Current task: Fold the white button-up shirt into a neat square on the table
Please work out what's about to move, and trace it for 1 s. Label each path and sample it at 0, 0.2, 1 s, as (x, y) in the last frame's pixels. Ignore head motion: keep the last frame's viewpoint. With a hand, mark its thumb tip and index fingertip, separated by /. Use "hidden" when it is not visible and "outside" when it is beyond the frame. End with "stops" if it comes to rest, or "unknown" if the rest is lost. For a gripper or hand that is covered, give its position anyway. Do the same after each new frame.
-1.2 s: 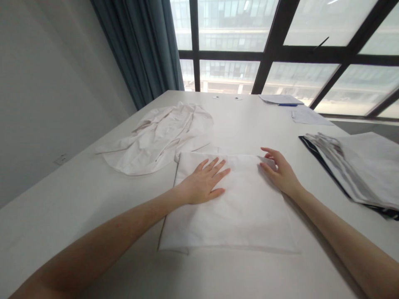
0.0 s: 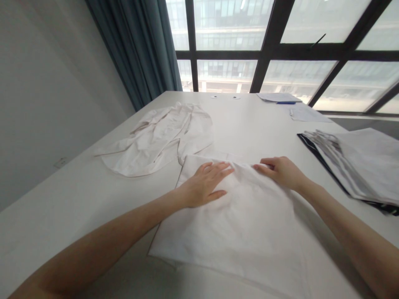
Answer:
folded white shirt: (231, 216) (231, 217) (233, 228)
left hand: (226, 191)/(234, 171) (213, 163)/(214, 152) (222, 167)/(219, 165)
right hand: (253, 165)/(268, 175) (255, 165)/(267, 173) (245, 176)/(259, 180)

